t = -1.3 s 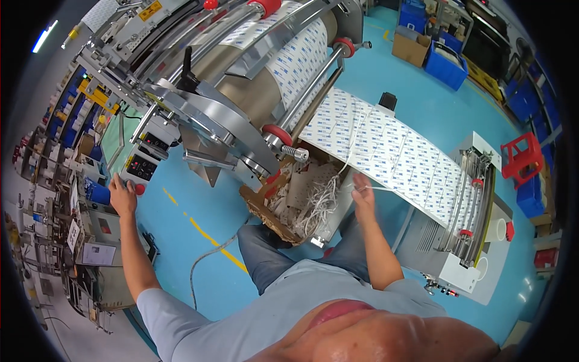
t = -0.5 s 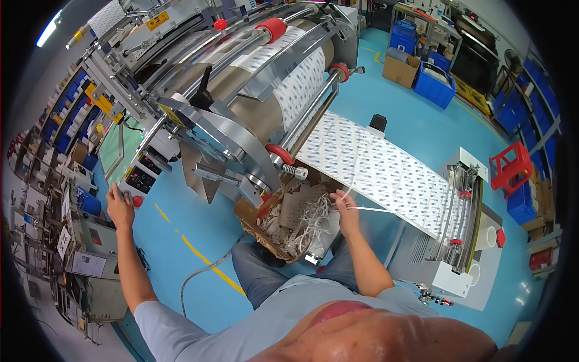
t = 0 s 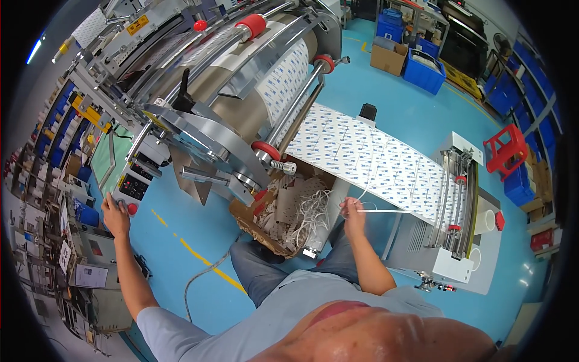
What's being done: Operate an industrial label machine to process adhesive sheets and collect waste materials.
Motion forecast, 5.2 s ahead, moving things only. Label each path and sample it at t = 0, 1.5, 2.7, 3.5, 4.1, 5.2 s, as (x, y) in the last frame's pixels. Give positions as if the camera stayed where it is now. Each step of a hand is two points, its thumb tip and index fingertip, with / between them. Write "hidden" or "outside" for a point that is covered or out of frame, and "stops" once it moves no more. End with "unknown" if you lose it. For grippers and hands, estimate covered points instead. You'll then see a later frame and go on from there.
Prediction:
white waste trim strips: (353, 209) (294, 214) (281, 210) (284, 209) (253, 221) (298, 196)
left hand: (119, 203)/(107, 192) (112, 201)/(101, 192) (113, 199)/(101, 191) (114, 202)/(103, 192) (113, 201)/(102, 192) (283, 205)/(283, 199)
right hand: (351, 199)/(346, 199) (285, 216)/(282, 222) (273, 214)/(273, 218) (277, 212)/(275, 216) (247, 232)/(246, 230) (311, 210)/(313, 186)

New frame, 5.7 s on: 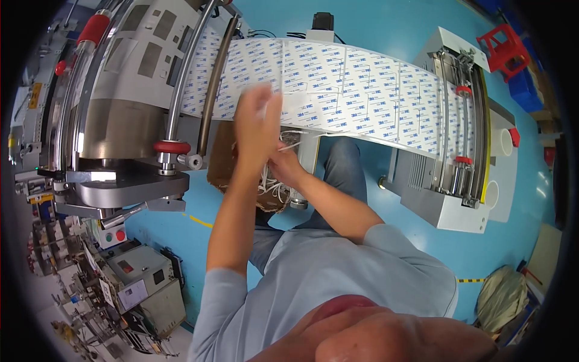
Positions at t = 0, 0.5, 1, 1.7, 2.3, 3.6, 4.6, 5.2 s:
white waste trim strips: (274, 152) (276, 147) (276, 151) (254, 154) (268, 153) (258, 158) (217, 174) (225, 178)
left hand: (274, 104)/(266, 99) (283, 46)/(285, 47) (272, 69)/(262, 59) (130, 236)/(118, 235) (109, 233)/(96, 231) stops
right hand: (267, 140)/(258, 149) (267, 144)/(256, 153) (266, 145)/(262, 159) (245, 154)/(241, 162) (259, 150)/(257, 158) (247, 157)/(245, 165) (207, 181)/(209, 187) (214, 186)/(213, 189)

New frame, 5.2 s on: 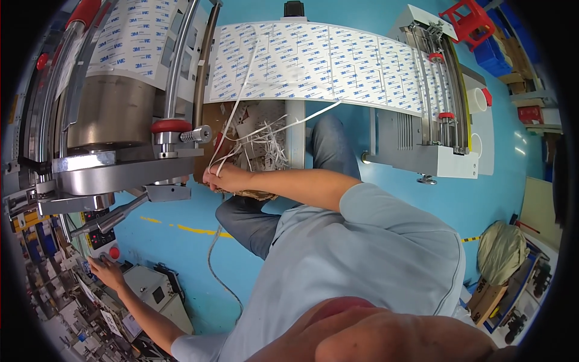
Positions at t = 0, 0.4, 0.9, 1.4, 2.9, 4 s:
white waste trim strips: (217, 168) (222, 178) (227, 162) (225, 150) (245, 132) (239, 134)
left hand: (100, 257)/(87, 256) (227, 181)/(210, 171) (216, 164)/(218, 159) (222, 177)/(221, 174) (102, 258)/(89, 256) (100, 257)/(88, 256)
right hand: (207, 179)/(207, 183) (217, 200)/(216, 194) (263, 183)/(243, 150) (224, 143)/(213, 140) (239, 126)/(231, 135) (234, 129)/(224, 141)

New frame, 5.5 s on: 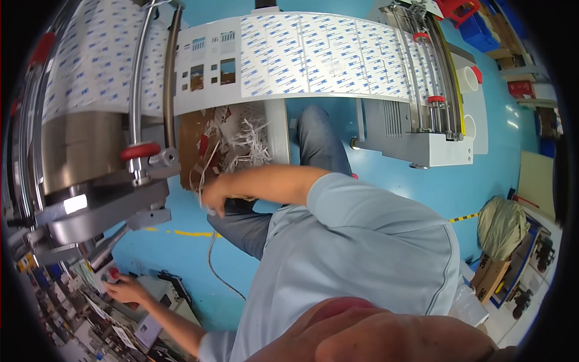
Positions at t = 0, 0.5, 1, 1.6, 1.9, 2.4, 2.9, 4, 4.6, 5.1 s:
white waste trim strips: (204, 186) (210, 175) (210, 164) (223, 160) (229, 161) (233, 164) (256, 160) (262, 156) stops
cut 3M adhesive sheet: hidden hidden (465, 99) (418, 89) (422, 91) (445, 82) (489, 87) (446, 88) stops
left hand: (115, 274)/(102, 282) (198, 190)/(198, 190) (187, 173)/(183, 170) (205, 158)/(201, 155) (213, 158)/(209, 156) (219, 155)/(213, 150) (239, 133)/(232, 138) (343, 150)/(339, 147) (381, 178)/(378, 174) (408, 187)/(405, 184)
right hand: (224, 216)/(217, 207) (229, 197)/(219, 185) (494, 105)/(490, 101) (434, 110)/(434, 105) (441, 107)/(442, 107) (467, 103)/(468, 103) (500, 124)/(504, 126) (477, 115)/(476, 113) (412, 165)/(416, 165) (402, 172)/(407, 165)

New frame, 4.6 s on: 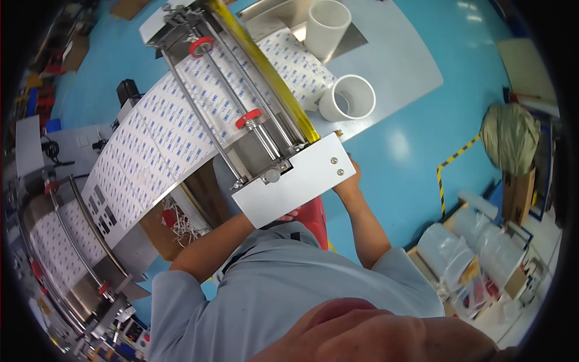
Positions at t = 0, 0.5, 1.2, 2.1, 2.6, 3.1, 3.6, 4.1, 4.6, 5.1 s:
left hand: (293, 199)/(293, 193) (337, 188)/(337, 184) (363, 194)/(362, 192) (364, 199)/(363, 199) (365, 200)/(364, 200) (365, 201)/(363, 202) (353, 199)/(351, 200) (327, 215)/(320, 216) (186, 240)/(191, 239) (153, 340)/(150, 347)
right hand: (327, 166)/(334, 161) (327, 172)/(332, 159) (349, 163)/(347, 165) (347, 163)/(347, 165) (348, 161)/(348, 164) (347, 160)/(347, 163) (345, 157)/(342, 158) (345, 169)/(345, 162) (347, 149)/(345, 148) (347, 174)/(346, 183)

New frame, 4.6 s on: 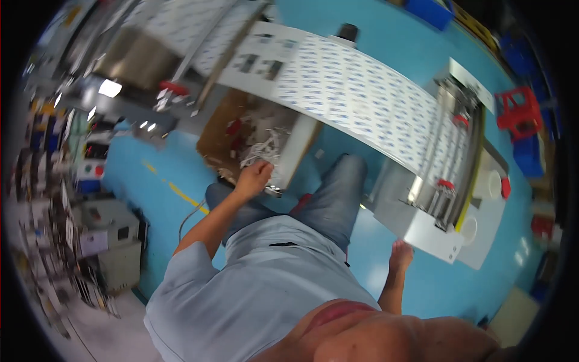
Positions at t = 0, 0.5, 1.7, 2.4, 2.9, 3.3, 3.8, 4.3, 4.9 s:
white waste trim strips: (262, 152) (262, 152) (271, 158) (270, 155) (267, 156) (259, 156) (250, 163) (262, 164) (268, 152)
left hand: (269, 166)/(268, 170) (97, 176)/(86, 176) (272, 185)/(270, 168) (276, 192)/(275, 182) (279, 197)/(278, 186) (266, 196)/(266, 185) (251, 191)/(246, 182) (259, 189)/(255, 183) (404, 174)/(411, 153)
right hand: (408, 246)/(406, 244) (386, 258)/(377, 262) (335, 255)/(339, 257) (320, 258)/(329, 256) (324, 258)/(335, 257) (326, 257)/(337, 257) (329, 258)/(336, 257) (336, 256)/(340, 256) (342, 259)/(344, 258)

